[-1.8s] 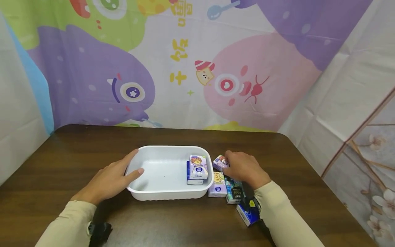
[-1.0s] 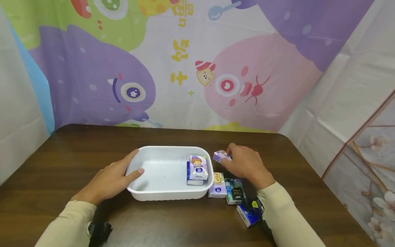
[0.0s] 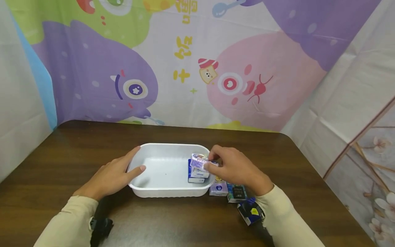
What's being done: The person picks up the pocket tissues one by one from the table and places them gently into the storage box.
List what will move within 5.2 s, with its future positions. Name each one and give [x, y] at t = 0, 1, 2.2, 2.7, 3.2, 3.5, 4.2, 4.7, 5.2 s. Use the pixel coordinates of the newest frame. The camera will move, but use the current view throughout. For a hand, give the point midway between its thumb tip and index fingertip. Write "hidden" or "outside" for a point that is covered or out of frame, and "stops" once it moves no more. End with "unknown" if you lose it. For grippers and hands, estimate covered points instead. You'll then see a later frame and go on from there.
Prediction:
purple tissue pack with cartoon girl: [202, 164] [199, 170] [191, 181] stops
right hand: [205, 163] [199, 171] [196, 175] [204, 166] [214, 166] [216, 168] [217, 169] [219, 172] [222, 176]

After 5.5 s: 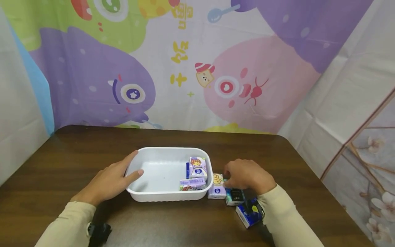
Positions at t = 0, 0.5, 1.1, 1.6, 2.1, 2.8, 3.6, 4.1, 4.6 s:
blue-green tissue pack with black label: [235, 195] [235, 194] [237, 195] [236, 187] [235, 186] [233, 182] [230, 179] [232, 178] [231, 176]
right hand: [221, 180] [225, 179] [228, 180] [224, 173] [225, 174] [223, 173] [223, 169] [229, 175] [227, 168]

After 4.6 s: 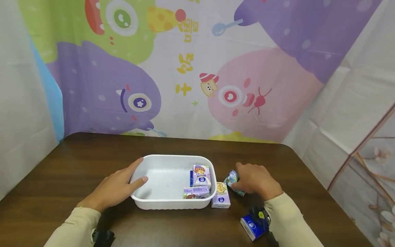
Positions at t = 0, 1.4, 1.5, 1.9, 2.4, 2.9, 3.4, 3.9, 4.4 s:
blue-green tissue pack with black label: [235, 184] [232, 183] [232, 183] [231, 183] [231, 183] [230, 181] [229, 178] [228, 174] [226, 171]
right hand: [231, 176] [229, 173] [229, 173] [225, 171] [222, 171] [223, 168] [225, 165] [224, 161] [224, 158]

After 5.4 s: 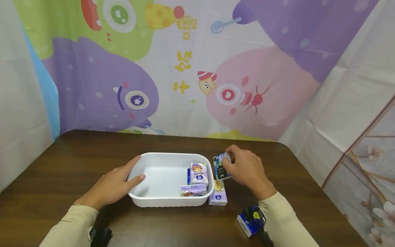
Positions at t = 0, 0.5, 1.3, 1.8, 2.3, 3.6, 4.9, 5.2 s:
blue-green tissue pack with black label: [222, 166] [222, 166] [220, 164] [217, 164] [214, 162] [194, 165] [177, 176] [179, 178]
right hand: [223, 154] [223, 153] [222, 151] [218, 151] [216, 150] [197, 152] [181, 166] [183, 166]

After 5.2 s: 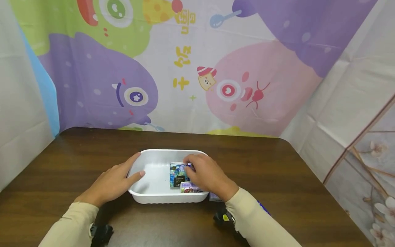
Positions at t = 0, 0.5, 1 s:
right hand: [182, 163] [185, 162] [193, 159]

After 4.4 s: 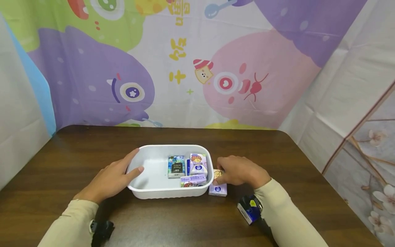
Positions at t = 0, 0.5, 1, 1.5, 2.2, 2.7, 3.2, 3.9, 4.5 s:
purple tissue pack with yellow cartoon: [218, 183] [218, 182] [220, 179] [220, 176] [219, 175] [220, 174] [220, 173] [219, 173] [219, 169]
right hand: [213, 175] [215, 172] [214, 169] [215, 164] [216, 162] [216, 161] [217, 159] [214, 159] [217, 157]

